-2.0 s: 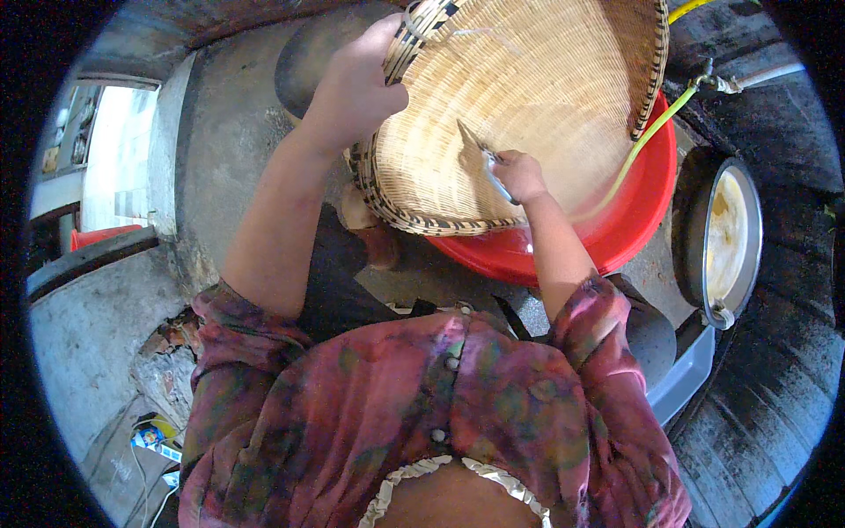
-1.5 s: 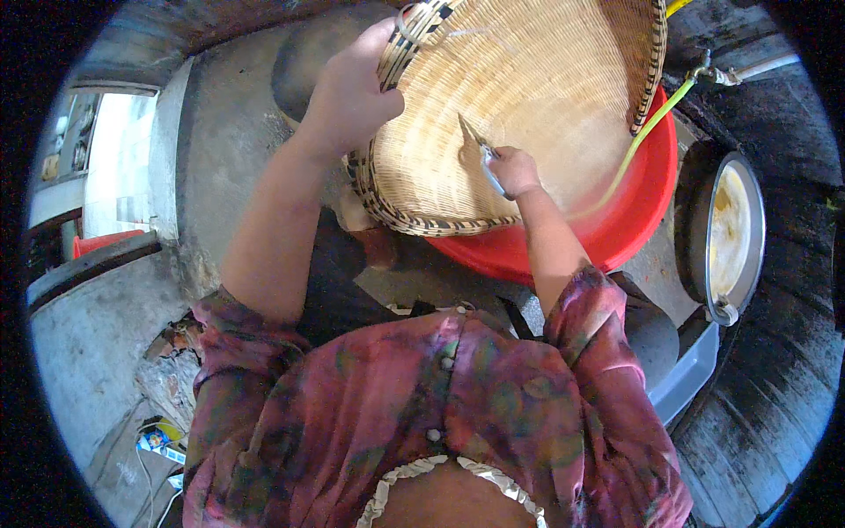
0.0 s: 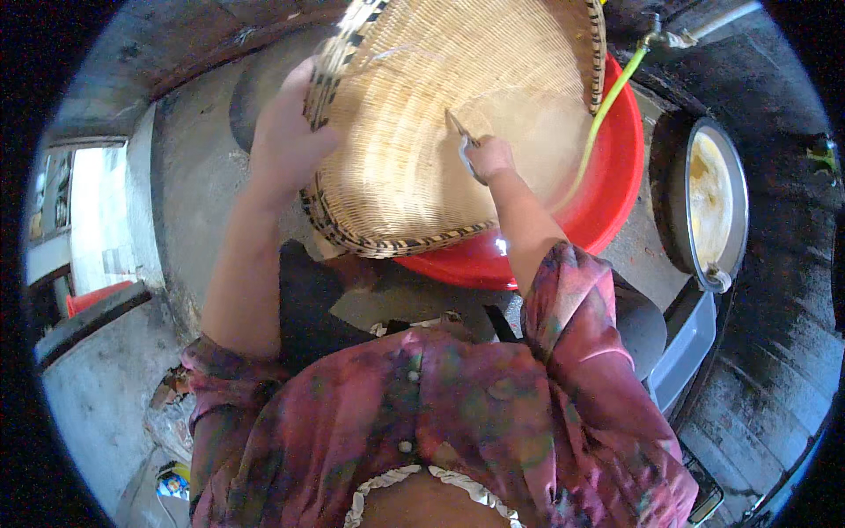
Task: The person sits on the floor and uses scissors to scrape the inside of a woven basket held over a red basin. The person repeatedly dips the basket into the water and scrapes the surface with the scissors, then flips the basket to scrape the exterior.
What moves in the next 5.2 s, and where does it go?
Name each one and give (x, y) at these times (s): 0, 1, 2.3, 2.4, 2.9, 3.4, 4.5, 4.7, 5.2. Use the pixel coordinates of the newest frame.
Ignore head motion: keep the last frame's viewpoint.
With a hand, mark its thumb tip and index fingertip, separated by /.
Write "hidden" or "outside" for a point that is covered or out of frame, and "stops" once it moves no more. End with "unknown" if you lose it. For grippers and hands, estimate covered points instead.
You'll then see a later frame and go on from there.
woven bamboo basket: (452, 116) (629, 169) (629, 201) (626, 205) (633, 223) (667, 343) (575, 212) (603, 220) (199, 43)
metal scissors: (466, 141) (533, 203) (703, 350) (673, 353) hidden hidden hidden hidden hidden
left hand: (335, 119)/(325, 59) (663, 37)/(671, 15) (452, 94)/(565, 28) (471, 90)/(580, 33) (589, 162)/(628, 69) (660, 354)/(697, 331) (351, 224)/(370, 213) (320, 239)/(336, 220) unknown
right hand: (465, 148)/(475, 148) (537, 211)/(541, 207) (697, 356)/(695, 355) (673, 352)/(669, 353) (595, 346)/(588, 346) (621, 344)/(610, 340) (722, 300)/(720, 277) (743, 320)/(754, 297) (751, 44)/outside

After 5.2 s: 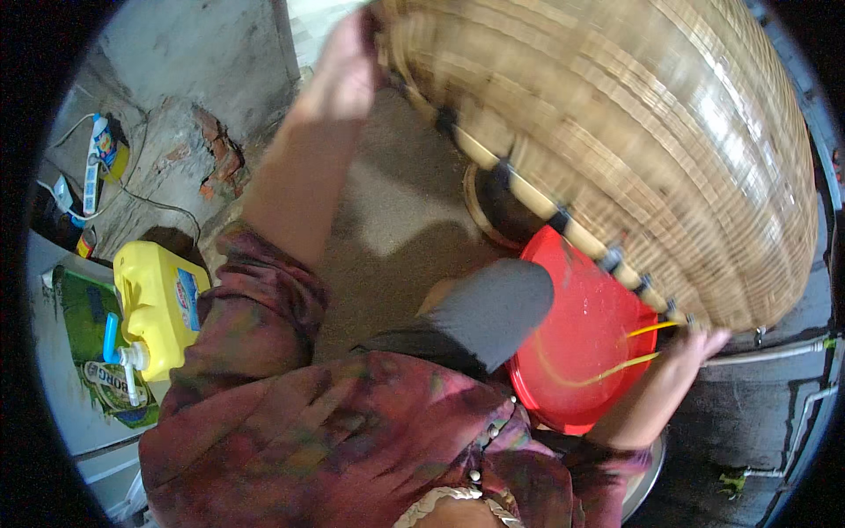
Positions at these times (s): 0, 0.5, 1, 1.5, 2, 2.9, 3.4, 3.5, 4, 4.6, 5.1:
woven bamboo basket: (607, 145) (371, 214) (395, 89) (384, 205) (410, 95) (415, 86) (417, 112) (417, 121) (429, 117) (447, 156) (472, 177)
right hand: (720, 309)/(715, 288) (495, 218)/(479, 211) (575, 86)/(558, 72) (505, 215)/(489, 211) (588, 94)/(568, 79) (596, 116)/(579, 101) (572, 187)/(568, 176) (560, 202)/(556, 192) (596, 199)/(553, 192) (582, 186)/(569, 170) (588, 188)/(573, 162)

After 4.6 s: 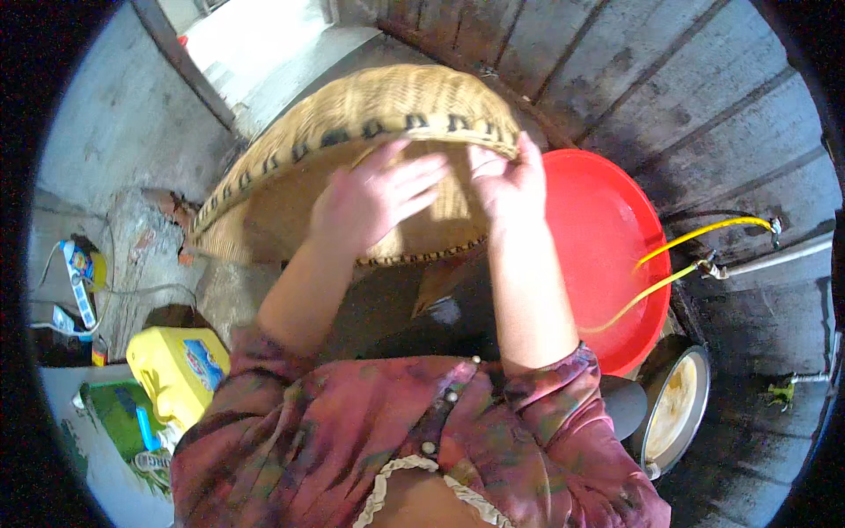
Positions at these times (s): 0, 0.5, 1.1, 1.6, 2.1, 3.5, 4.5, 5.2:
woven bamboo basket: (357, 158) (401, 162) (478, 144) (487, 128) (500, 150) (523, 182) (532, 183) (532, 183)
metal scissors: hidden hidden hidden hidden hidden (441, 425) (441, 425) (490, 448)
left hand: (341, 166)/(415, 151) (299, 272)/(299, 260) (363, 155)/(376, 151) (392, 93)/(411, 93) (428, 101)/(443, 108) (441, 101)/(440, 116) (423, 74)/(397, 92) (505, 100)/(507, 105)
right hand: (523, 132)/(504, 119) (526, 133)/(502, 110) (611, 210)/(597, 193) (570, 250)/(563, 234) (537, 288)/(529, 279) (423, 416)/(420, 420) (422, 437)/(419, 441) (491, 464)/(490, 464)

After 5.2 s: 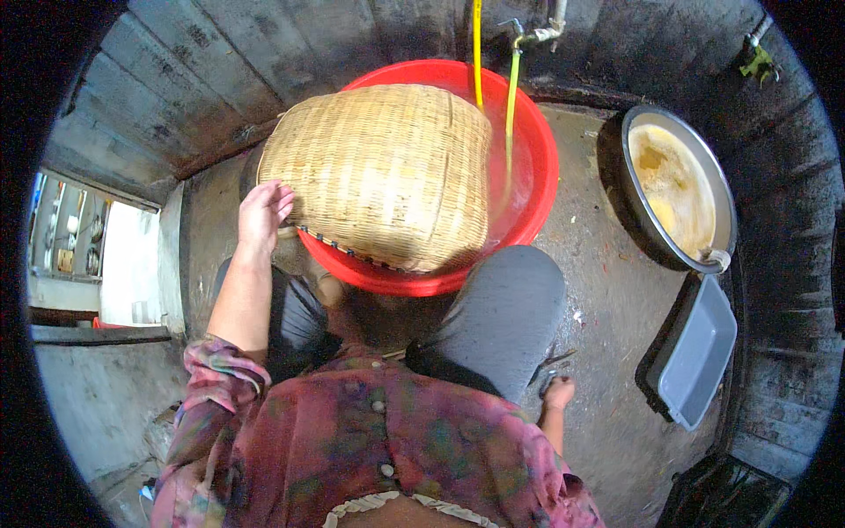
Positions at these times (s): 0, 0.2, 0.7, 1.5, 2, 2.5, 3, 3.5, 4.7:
woven bamboo basket: (379, 176) (379, 176) (379, 176) (379, 176) (379, 176) (379, 176) (379, 176) (393, 178) (326, 192)
metal scissors: (549, 367) (617, 312) (394, 171) (389, 221) (488, 68) (478, 149) (437, 192) (480, 176) (403, 200)
left hand: (271, 183)/(279, 181) (316, 187)/(322, 179) (341, 206)/(358, 182) (368, 245)/(374, 237) (357, 240)/(367, 231) (363, 267)/(372, 255) (372, 256)/(379, 246) (266, 186)/(271, 189) (198, 241)/(207, 231)
right hand: (558, 378)/(558, 378) (621, 333)/(624, 333) (412, 200)/(412, 191) (364, 247)/(358, 244) (415, 102)/(429, 91) (432, 144)/(449, 136) (421, 209)/(435, 199) (459, 188)/(455, 187) (397, 221)/(411, 189)

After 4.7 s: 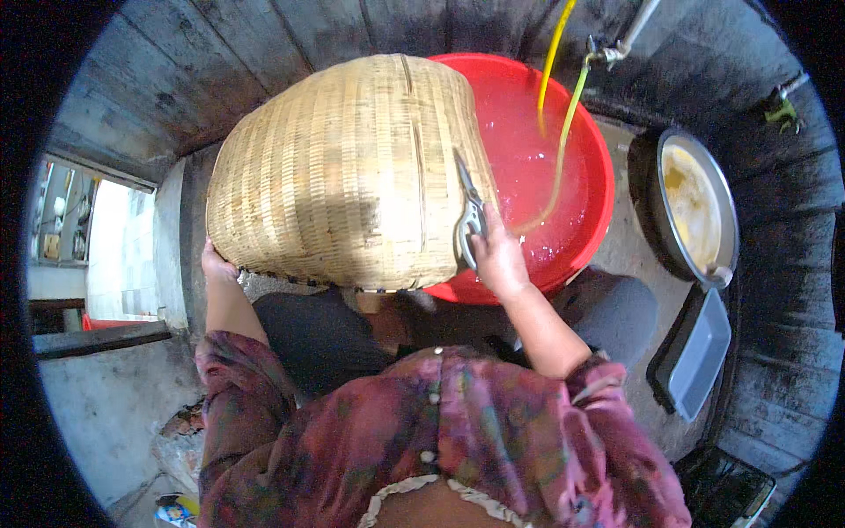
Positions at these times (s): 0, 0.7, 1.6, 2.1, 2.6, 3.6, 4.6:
woven bamboo basket: (354, 178) (330, 173) (476, 192) (478, 197) (475, 197) (484, 183) (523, 154)
metal scissors: (470, 207) (549, 150) (702, 247) (668, 219) (592, 209) (462, 262) (423, 202)
left hand: (209, 236)/(220, 223) (181, 210)/(195, 197) (454, 315)/(453, 309) (466, 321)/(464, 316) (502, 319)/(519, 289) (399, 234)/(382, 205) (445, 280)/(448, 253)
right hand: (477, 235)/(491, 201) (545, 178)/(563, 148) (697, 250)/(694, 251) (661, 228)/(661, 222) (583, 226)/(594, 201) (484, 282)/(482, 259) (469, 191)/(432, 156)

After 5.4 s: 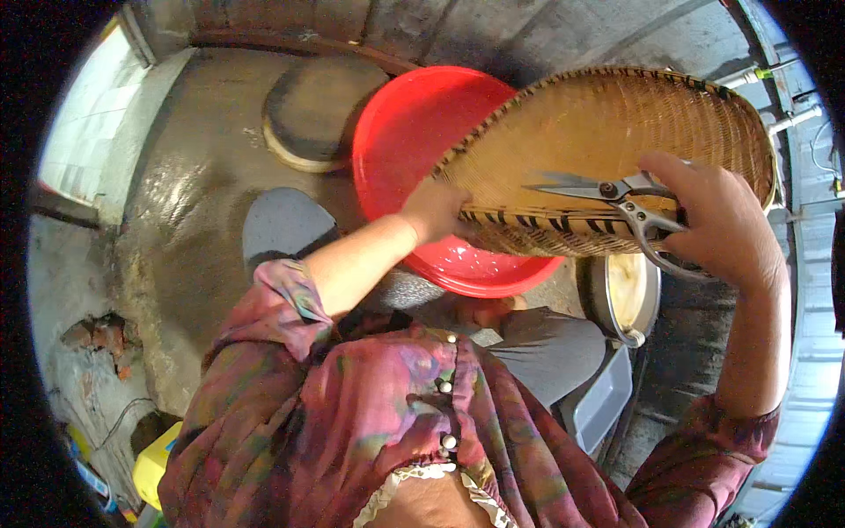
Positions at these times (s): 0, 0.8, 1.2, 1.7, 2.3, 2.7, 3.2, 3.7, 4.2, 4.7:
woven bamboo basket: (605, 158) (416, 138) (396, 140) (388, 147) (410, 156) (409, 159) (406, 162) stops
metal scissors: (621, 202) (476, 237) (479, 233) (475, 222) (421, 181) (418, 181) (414, 188) (414, 174) (416, 176) (417, 182)
left hand: (467, 231)/(467, 205) (292, 97)/(277, 71) (259, 136)/(263, 128) (256, 181)/(253, 164) (276, 166)/(276, 143) stops
right hand: (672, 234)/(656, 168) (502, 249)/(488, 226) (500, 246)/(488, 222) (497, 236)/(493, 221) (423, 192)/(424, 175) (419, 182)/(419, 176) (408, 188)/(412, 190) (403, 172)/(406, 178) (405, 172)/(410, 182) (404, 179)/(411, 190)

